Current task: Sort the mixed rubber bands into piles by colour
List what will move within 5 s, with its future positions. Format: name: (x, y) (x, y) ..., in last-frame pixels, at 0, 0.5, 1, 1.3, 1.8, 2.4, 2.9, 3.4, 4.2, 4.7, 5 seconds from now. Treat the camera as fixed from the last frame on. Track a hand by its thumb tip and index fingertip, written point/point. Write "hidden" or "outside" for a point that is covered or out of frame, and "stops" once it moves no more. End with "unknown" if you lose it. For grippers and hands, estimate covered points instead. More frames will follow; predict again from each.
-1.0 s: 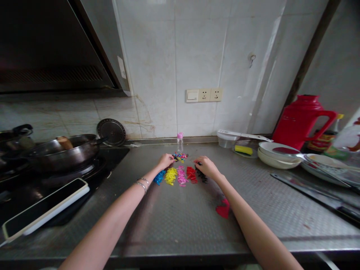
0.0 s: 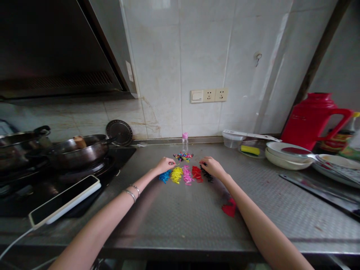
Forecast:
yellow rubber band: hidden hidden hidden (187, 160) (189, 158) (177, 164) hidden hidden hidden hidden hidden
left hand: (176, 165)/(176, 166) (168, 158)/(169, 162) (167, 157)/(167, 162) (168, 157)/(168, 163) (168, 157)/(168, 163) (168, 158)/(167, 163) (167, 158)/(167, 163) (171, 159)/(172, 160) (189, 161)/(188, 162) unknown
right hand: (203, 165)/(200, 164) (202, 165)/(199, 165) (196, 160)/(192, 158) (193, 160)/(188, 159) (191, 159)/(189, 159) (181, 165)/(176, 164) (197, 162)/(194, 161) (204, 162)/(201, 160) stops

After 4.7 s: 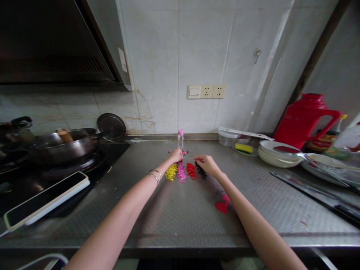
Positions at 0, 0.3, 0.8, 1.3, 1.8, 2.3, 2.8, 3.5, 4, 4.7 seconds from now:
yellow rubber band: hidden hidden hidden hidden hidden (185, 154) (179, 154) (170, 161) hidden hidden
right hand: (198, 161)/(194, 160) (199, 160)/(195, 159) (200, 161)/(195, 160) (196, 160)/(192, 159) (187, 155)/(186, 156) (187, 155)/(186, 156) (181, 155)/(180, 154) (171, 160)/(169, 159) (191, 154)/(190, 155) (190, 156)/(189, 156)

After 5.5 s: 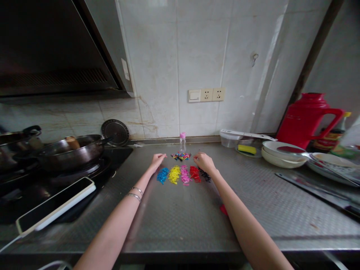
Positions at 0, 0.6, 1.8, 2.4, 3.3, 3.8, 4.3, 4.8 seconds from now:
pink rubber band: hidden hidden hidden hidden (189, 157) (187, 159) (178, 163) hidden
right hand: (195, 159)/(194, 159) (192, 158)/(192, 159) (189, 160)/(189, 158) (189, 156)/(189, 156) (191, 158)/(189, 158) (189, 159)/(187, 159) (180, 164)/(175, 163) (192, 158)/(188, 156)

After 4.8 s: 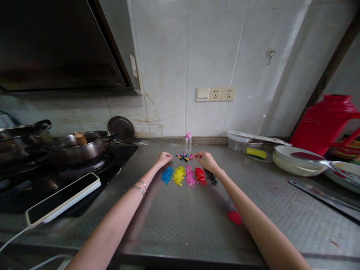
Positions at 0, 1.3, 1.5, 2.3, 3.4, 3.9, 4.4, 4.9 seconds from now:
left hand: (172, 158)/(173, 159) (181, 162)/(182, 162) (182, 165)/(183, 166) (173, 162)/(175, 164) stops

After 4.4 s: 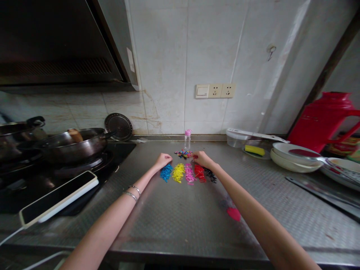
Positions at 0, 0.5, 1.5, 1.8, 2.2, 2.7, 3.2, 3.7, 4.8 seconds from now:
pink rubber band: (193, 157) (192, 158) (185, 158) (185, 158) (191, 165) hidden hidden hidden hidden
pink rubber band: hidden hidden hidden (192, 156) (204, 156) (200, 156) (188, 162) hidden hidden
left hand: (172, 160)/(173, 160) (172, 160)/(173, 160) (185, 159)/(185, 160) (185, 160)/(186, 160) (190, 166)/(191, 166) (175, 153)/(177, 154) (170, 153)/(172, 154) (171, 154)/(172, 154) (177, 154)/(178, 155)
right hand: (196, 159)/(190, 158) (195, 159)/(191, 157) (189, 159)/(185, 157) (195, 156)/(192, 154) (207, 157)/(204, 154) (203, 157)/(200, 157) (191, 166)/(186, 167) (194, 161)/(190, 163) (199, 160)/(196, 161)

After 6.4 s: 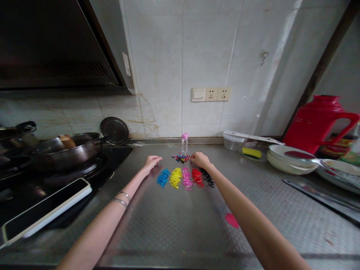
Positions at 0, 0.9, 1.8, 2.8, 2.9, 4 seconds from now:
pink rubber band: (190, 158) (191, 156) (184, 163) hidden hidden hidden
pink rubber band: hidden hidden hidden (176, 158) (176, 158) (184, 168)
left hand: (162, 158)/(162, 161) (161, 159)/(162, 161) (162, 159)/(163, 161) (177, 158)/(177, 160) (177, 158)/(177, 160) (183, 168)/(185, 169)
right hand: (191, 159)/(191, 159) (193, 155)/(192, 156) (186, 163)/(185, 164) (196, 161)/(196, 162) stops

